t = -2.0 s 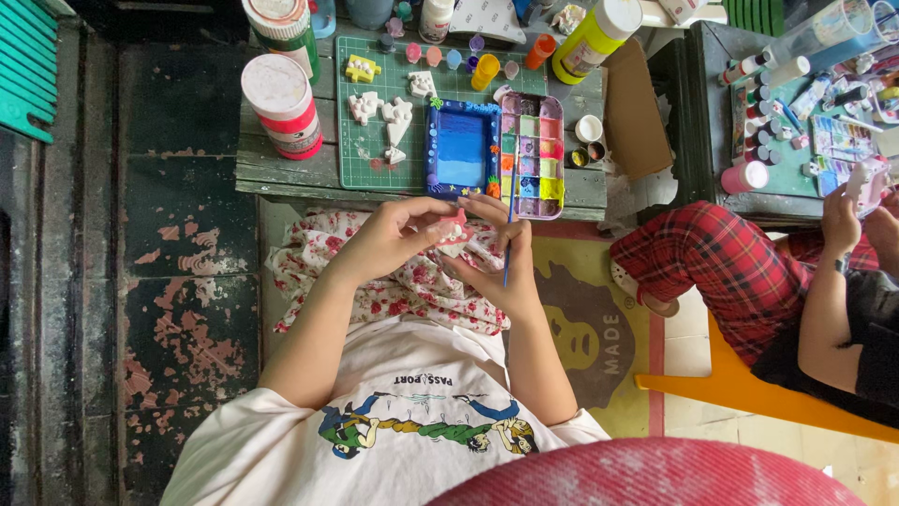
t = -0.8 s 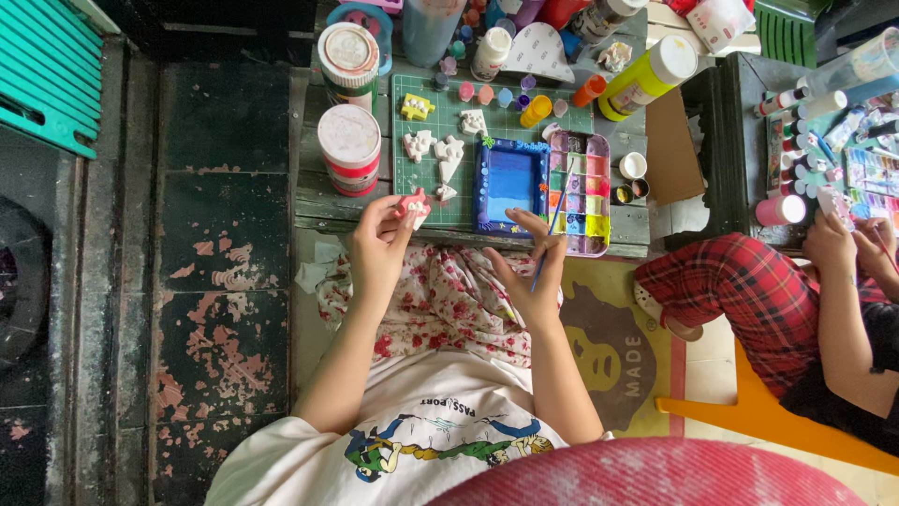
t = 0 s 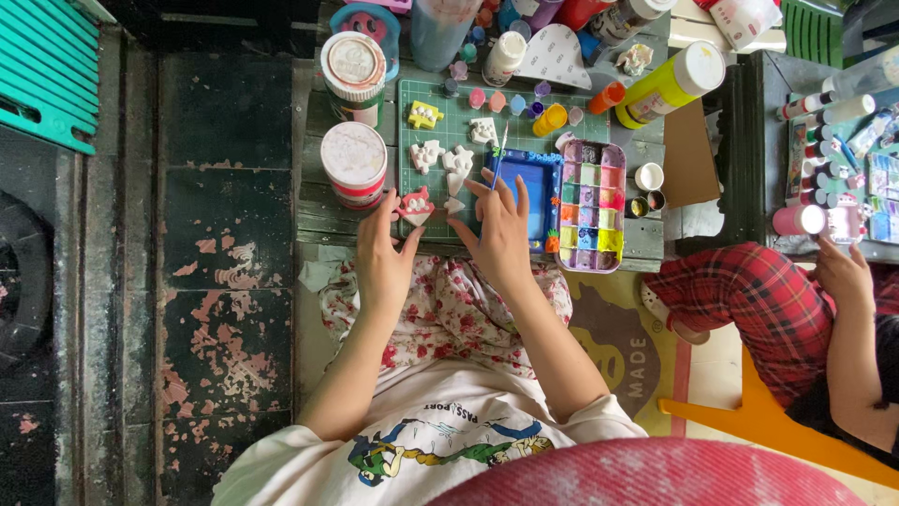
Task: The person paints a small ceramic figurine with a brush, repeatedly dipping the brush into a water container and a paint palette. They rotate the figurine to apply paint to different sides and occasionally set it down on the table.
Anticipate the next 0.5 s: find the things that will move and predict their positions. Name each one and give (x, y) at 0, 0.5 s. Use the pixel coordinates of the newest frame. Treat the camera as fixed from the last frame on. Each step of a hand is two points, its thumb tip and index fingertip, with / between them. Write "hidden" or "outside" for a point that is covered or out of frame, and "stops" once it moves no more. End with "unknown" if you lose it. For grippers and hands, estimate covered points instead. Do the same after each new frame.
blue paintbrush: (496, 176) (562, 202)
right hand: (454, 218)/(473, 193) (567, 209)/(559, 210)

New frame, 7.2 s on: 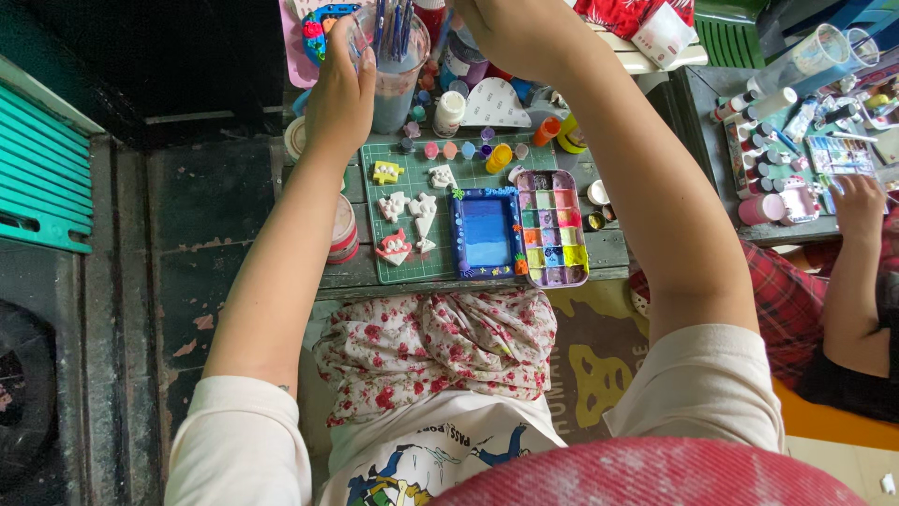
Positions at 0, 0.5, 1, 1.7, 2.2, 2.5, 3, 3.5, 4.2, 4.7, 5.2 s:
blue paintbrush: hidden hidden hidden (659, 114) (597, 74) (603, 64) (696, 122) (590, 249) (544, 263) (524, 279) (507, 291)
crumpled paint-stained tissue: hidden hidden (568, 95) (568, 95) (568, 95) (568, 95) (654, 101) (525, 259) (490, 271) (461, 246) (471, 244)
left hand: (372, 49)/(354, 7) (367, 44)/outside (361, 42)/outside (446, 123)/(442, 87) (406, 270)/(411, 254) (412, 268)/(416, 254) (437, 270)/(442, 257) (505, 275)/(507, 269) (479, 287)/(474, 278) (461, 266)/(453, 255) (444, 267)/(458, 259)
right hand: (465, 9)/(463, 12) (478, 24)/(472, 18) (605, 32)/(595, 33) (681, 114)/(669, 117) (560, 88)/(566, 65) (554, 82)/(564, 66) (643, 115)/(675, 134) (531, 282)/(570, 289) (504, 289)/(536, 301) (571, 322)/(544, 289) (539, 320)/(524, 297)

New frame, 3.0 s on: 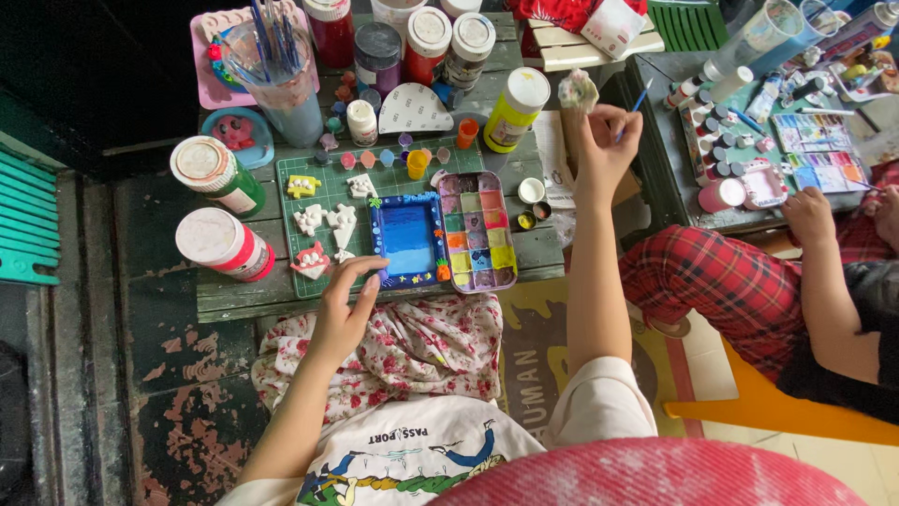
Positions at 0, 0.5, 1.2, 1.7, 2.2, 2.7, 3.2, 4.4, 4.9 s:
blue paintbrush: (634, 110) (527, 247) (484, 264) (461, 282) (452, 295) (450, 294) (447, 297) (458, 301) (489, 295)
crumpled paint-stained tissue: (577, 91) (455, 261) (422, 276) (396, 251) (408, 249) (408, 252) (403, 249) (405, 264) (439, 305)
left hand: (378, 278)/(384, 265) (447, 280)/(450, 273) (422, 293)/(417, 285) (402, 273)/(397, 262) (386, 275)/(404, 265) (392, 276)/(400, 268) (400, 282)/(400, 268) (396, 289)/(400, 279) (423, 310)/(431, 302)
right hand: (581, 107)/(614, 124) (470, 284)/(510, 290) (446, 294)/(480, 303) (510, 323)/(483, 291) (486, 324)/(471, 300) (491, 321)/(474, 303) (483, 321)/(466, 305) (507, 322)/(488, 310) (462, 332)/(485, 333)

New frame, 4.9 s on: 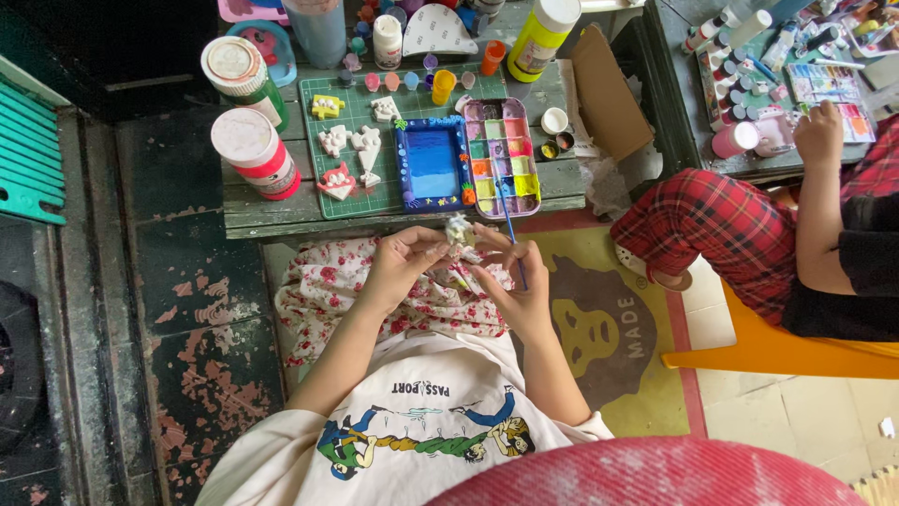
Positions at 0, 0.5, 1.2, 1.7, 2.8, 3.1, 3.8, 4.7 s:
blue paintbrush: (510, 228) (561, 27) (505, 92) (397, 158) (386, 106) (427, 120) (486, 202) (493, 216)
crumpled paint-stained tissue: (461, 238) (513, 58) (518, 14) stops
green paint jar: (253, 91) (253, 91) (253, 91) (218, 93) (388, 241) (412, 197) (436, 258) (436, 277)
white ribbed jar lid: (233, 65) (233, 65) (233, 65) (202, 72) (422, 213) (447, 186) (490, 239) (488, 262)
left hand: (441, 248)/(448, 241) (402, 232)/(404, 222) (208, 144)/(200, 115) (278, 132)/(214, 69) (379, 302)/(409, 257) (396, 265)/(407, 193) (417, 239)/(454, 286) (417, 260)/(452, 312)
right hand: (482, 265)/(505, 266) (509, 82)/(522, 73) (471, 155)/(493, 162) (388, 228)/(413, 218) (400, 251)/(435, 198) (436, 247)/(455, 185) (496, 278)/(521, 247) (493, 303)/(518, 276)

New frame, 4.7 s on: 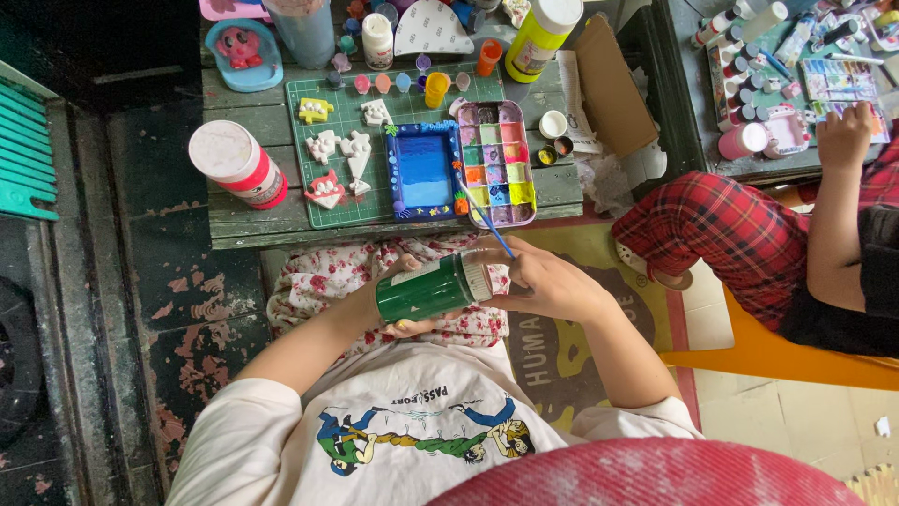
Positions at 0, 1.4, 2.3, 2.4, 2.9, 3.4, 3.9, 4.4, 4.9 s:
blue paintbrush: (487, 222) (564, 296) (567, 253) (571, 254) (484, 257) (569, 246) (527, 226) (517, 215) (520, 210)
green paint jar: (426, 288) (435, 238) (431, 234) (421, 233) (425, 236) (408, 230) (380, 229) (370, 229) (352, 230)
white ribbed jar lid: (479, 275) (555, 187) stops
left hand: (411, 264)/(445, 318) (442, 254)/(422, 202) (431, 249)/(417, 200) (423, 250)/(408, 200) (422, 251)/(411, 203) (407, 249)/(390, 199) (389, 247)/(360, 199) (383, 248)/(348, 200) (371, 245)/(332, 200)
right hand: (487, 311)/(512, 285) (623, 336)/(570, 301) (638, 256)/(592, 262) (648, 254)/(602, 263) (520, 267)/(505, 266) (631, 248)/(598, 251) (533, 220)/(523, 220) (529, 211)/(517, 213) (532, 204)/(519, 209)

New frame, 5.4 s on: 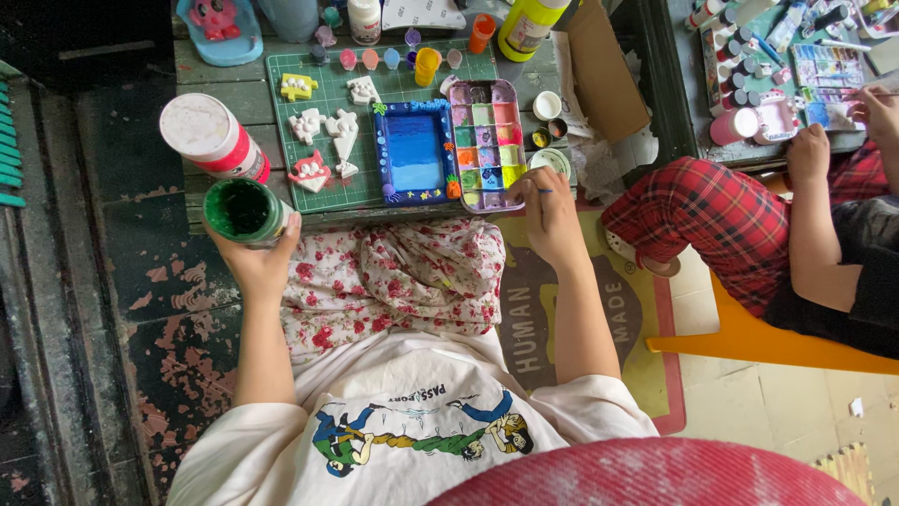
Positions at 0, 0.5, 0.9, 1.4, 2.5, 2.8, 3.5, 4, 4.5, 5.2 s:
blue paintbrush: (517, 191) (517, 186) (516, 181) (515, 174) (515, 173) (515, 173) (514, 163) (512, 176) (516, 191) (519, 183)
green paint jar: (249, 214) (239, 177) (235, 142) stops
red paint jar with white lid: (212, 138) (206, 108) (190, 77) stops
left hand: (296, 219)/(230, 195) (284, 195)/(218, 160) (280, 164)/(202, 134) (286, 156)/(209, 129) (305, 208)/(265, 187) (304, 209)/(269, 188) (393, 206)/(387, 185) (384, 199)/(379, 180) (297, 219)/(268, 193) (344, 204)/(288, 169)
right hand: (528, 179)/(514, 190) (530, 176)/(518, 185) (530, 175)/(518, 178) (525, 169)/(516, 173) (516, 172)/(517, 173) (517, 175)/(512, 174) (515, 164)/(510, 168) (519, 182)/(510, 179) (527, 192)/(515, 188) (530, 180)/(523, 179)

